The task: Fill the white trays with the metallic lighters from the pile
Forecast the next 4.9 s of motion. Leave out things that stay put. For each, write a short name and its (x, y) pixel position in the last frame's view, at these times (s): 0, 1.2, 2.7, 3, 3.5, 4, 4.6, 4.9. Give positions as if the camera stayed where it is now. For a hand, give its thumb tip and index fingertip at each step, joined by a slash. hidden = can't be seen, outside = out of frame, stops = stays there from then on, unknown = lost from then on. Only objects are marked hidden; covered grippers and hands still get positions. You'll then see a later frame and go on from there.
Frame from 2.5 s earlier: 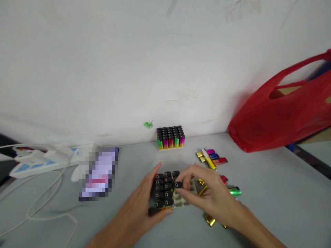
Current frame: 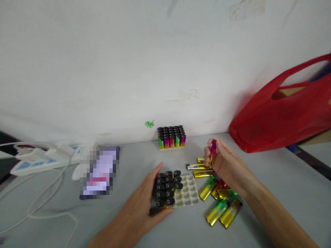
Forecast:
purple and gold lighter: (213, 153) (200, 168) (202, 169) (201, 168) (194, 172) (183, 186) (182, 192) (178, 193)
right hand: (214, 140)/(209, 147) (196, 157)/(205, 180) (197, 159)/(206, 181) (197, 157)/(206, 178) (192, 160)/(189, 175) (181, 190)/(180, 186) (182, 198)/(183, 196) (181, 193)/(176, 180)

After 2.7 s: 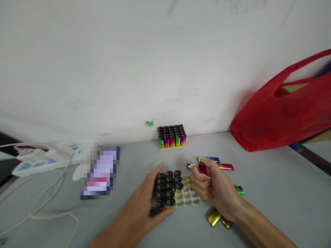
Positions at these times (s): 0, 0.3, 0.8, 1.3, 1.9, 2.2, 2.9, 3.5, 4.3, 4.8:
purple and gold lighter: (203, 169) (202, 167) (195, 172) (183, 186) (183, 191) (178, 193) stops
red and gold lighter: (223, 166) (223, 166) (223, 166) (223, 166) (223, 166) (223, 166) (221, 166) (214, 162) (201, 170) (198, 173)
right hand: (197, 159)/(207, 180) (198, 156)/(207, 178) (192, 160)/(189, 175) (181, 191)/(180, 186) (182, 198)/(184, 196) (182, 193)/(176, 180) (222, 169)/(231, 170) (211, 148)/(206, 156) (197, 157)/(197, 177) (195, 159)/(193, 180)

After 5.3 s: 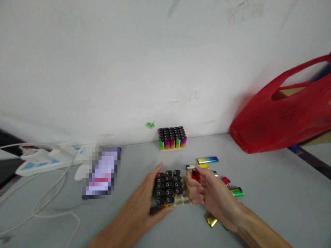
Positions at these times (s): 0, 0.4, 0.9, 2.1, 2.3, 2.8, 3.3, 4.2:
red and gold lighter: (196, 176) (194, 177) (193, 176) (180, 200) stops
silver and gold lighter: (198, 167) (198, 167) (198, 167) (198, 167) (198, 167) (197, 172) (192, 174) (198, 175)
right hand: (194, 164)/(197, 187) (191, 165)/(195, 188) (191, 165)/(184, 181) (179, 207)/(175, 198) (187, 174)/(184, 173) (196, 172)/(195, 172) (192, 167)/(189, 177) (195, 164)/(201, 188)

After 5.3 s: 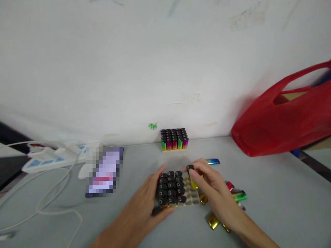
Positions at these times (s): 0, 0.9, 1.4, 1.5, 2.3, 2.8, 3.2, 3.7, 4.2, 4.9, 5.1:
silver and gold lighter: (193, 177) (188, 174) stops
blue and gold lighter: (211, 162) (211, 162) (211, 162) (211, 162) (197, 163) (206, 170) (207, 170) (206, 176) (208, 171) stops
right hand: (188, 170)/(187, 179) (188, 175)/(179, 172) (197, 171)/(190, 161) (203, 167)/(195, 160) (195, 164)/(198, 162) (204, 154)/(198, 162) (202, 154)/(194, 165) (197, 159)/(198, 171) (202, 161)/(210, 182) (202, 163)/(210, 182) (202, 158)/(206, 178)

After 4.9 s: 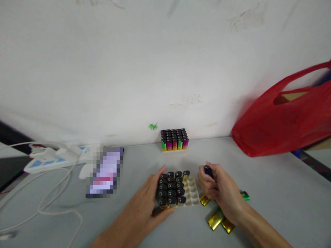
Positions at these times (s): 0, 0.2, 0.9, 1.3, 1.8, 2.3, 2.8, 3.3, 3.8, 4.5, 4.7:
blue and gold lighter: (208, 172) (208, 170) (192, 184) (189, 184) (187, 180) stops
silver and gold lighter: (205, 182) (205, 182) (205, 182) (205, 182) (208, 182) (203, 164) (206, 160) (200, 164) (211, 165) (209, 170) (209, 170)
right hand: (202, 164)/(211, 183) (202, 159)/(206, 179) (186, 186)/(180, 180) (188, 185)/(188, 183) (209, 181)/(202, 176) (197, 167)/(200, 169) (208, 153)/(207, 161) (199, 165)/(192, 156) (209, 161)/(210, 174) (205, 160)/(214, 183) (206, 159)/(214, 182)

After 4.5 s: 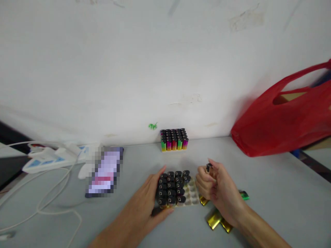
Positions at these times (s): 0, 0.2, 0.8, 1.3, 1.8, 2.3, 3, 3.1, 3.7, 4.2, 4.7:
silver and gold lighter: (209, 169) (210, 169) (208, 167) (210, 171) (201, 172) (188, 181) (187, 183) (185, 181) stops
green and gold lighter: (204, 200) (204, 200) (204, 200) (204, 200) (204, 200) (204, 200) (204, 200) (204, 200) (207, 188) (208, 168) (210, 167)
right hand: (206, 160)/(214, 182) (207, 158)/(214, 182) (205, 157)/(209, 180) (203, 163)/(213, 183) (201, 160)/(197, 174) (187, 187)/(186, 182) (184, 191)/(182, 185) (187, 188)/(184, 179) (200, 195)/(203, 189) (198, 165)/(201, 170) (211, 153)/(206, 177)

